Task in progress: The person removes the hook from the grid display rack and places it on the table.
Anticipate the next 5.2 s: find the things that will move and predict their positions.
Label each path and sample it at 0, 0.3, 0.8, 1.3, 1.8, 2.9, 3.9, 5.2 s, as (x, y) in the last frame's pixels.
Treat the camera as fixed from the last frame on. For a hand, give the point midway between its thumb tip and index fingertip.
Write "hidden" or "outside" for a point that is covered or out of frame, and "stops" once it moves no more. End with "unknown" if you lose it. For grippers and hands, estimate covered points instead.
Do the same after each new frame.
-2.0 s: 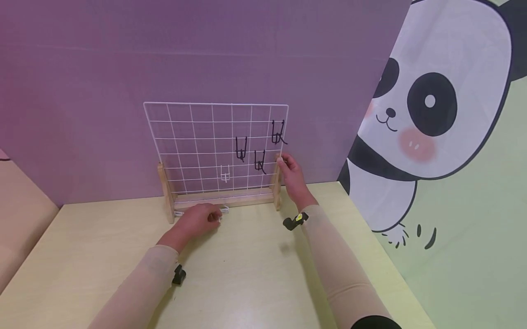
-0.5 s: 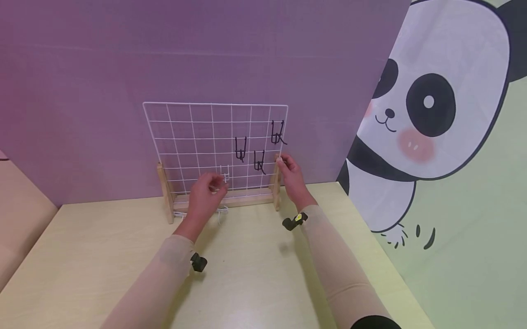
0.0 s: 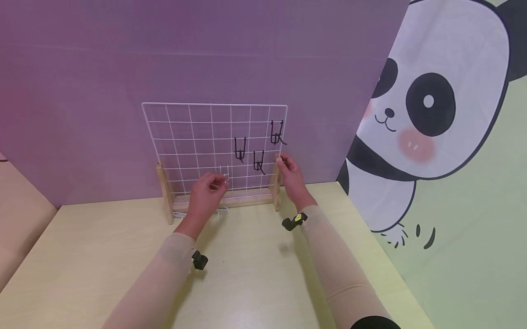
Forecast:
white wire hook: (224, 175) (224, 174) (223, 173) (226, 168) (228, 171) (238, 179) (240, 199) (241, 208)
left hand: (222, 182) (221, 181) (221, 178) (220, 173) (222, 175) (227, 181) (230, 199) (231, 207)

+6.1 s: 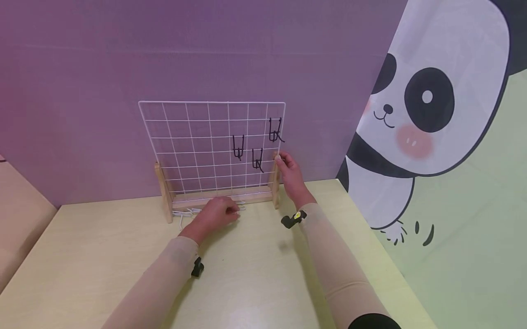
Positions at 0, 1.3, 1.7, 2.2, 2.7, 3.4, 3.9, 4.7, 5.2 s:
left hand: (232, 212) (231, 214) (232, 209) (231, 204) (231, 195) (228, 175) (231, 163) (235, 161) (236, 161)

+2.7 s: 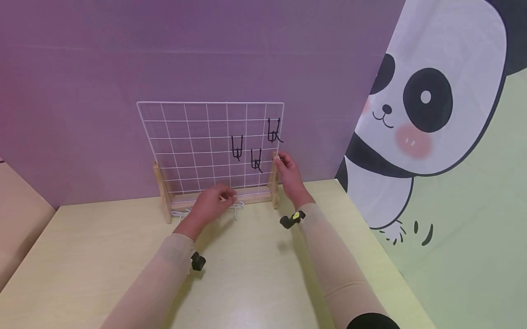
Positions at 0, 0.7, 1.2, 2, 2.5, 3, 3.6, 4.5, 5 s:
black wire hook: (237, 150) (237, 150) (237, 150) (237, 150) (237, 150) (237, 149) (237, 145) (231, 157) (231, 167)
left hand: (230, 196) (227, 176) (230, 164) (234, 161) (235, 161) (232, 158) (231, 154) (224, 164) (222, 173)

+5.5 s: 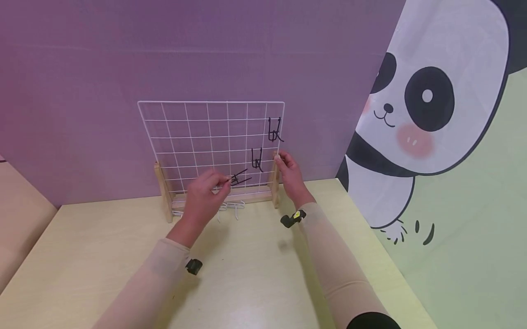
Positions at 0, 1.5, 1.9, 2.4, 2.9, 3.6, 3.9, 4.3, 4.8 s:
black wire hook: (236, 178) (259, 197) (260, 201) (260, 205) (262, 207) (261, 205) stops
left hand: (224, 182) (249, 200) (252, 202) (251, 205) (254, 209) (257, 212) stops

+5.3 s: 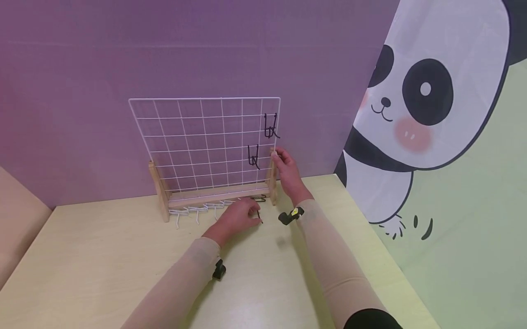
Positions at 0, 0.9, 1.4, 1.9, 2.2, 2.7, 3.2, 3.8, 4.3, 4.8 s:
black wire hook: (253, 158) (253, 158) (253, 158) (253, 158) (252, 157) (252, 155) (253, 153) (256, 153) (247, 162) (235, 176)
left hand: (254, 214) (249, 175) (254, 170) (254, 170) (253, 169) (252, 162) (249, 152) (249, 151) (237, 157) (225, 172)

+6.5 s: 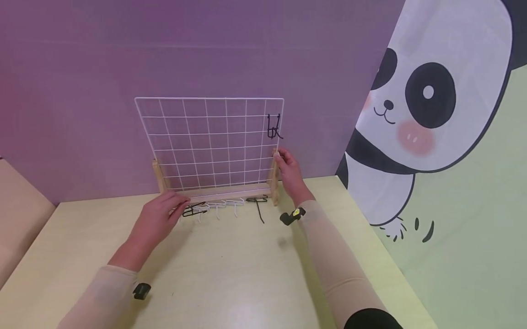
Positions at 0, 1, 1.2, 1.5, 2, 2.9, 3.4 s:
black wire hook: (191, 210) (179, 218) stops
left hand: (184, 203) (172, 213) (173, 216) (171, 219) (171, 221) (175, 234) (177, 238)

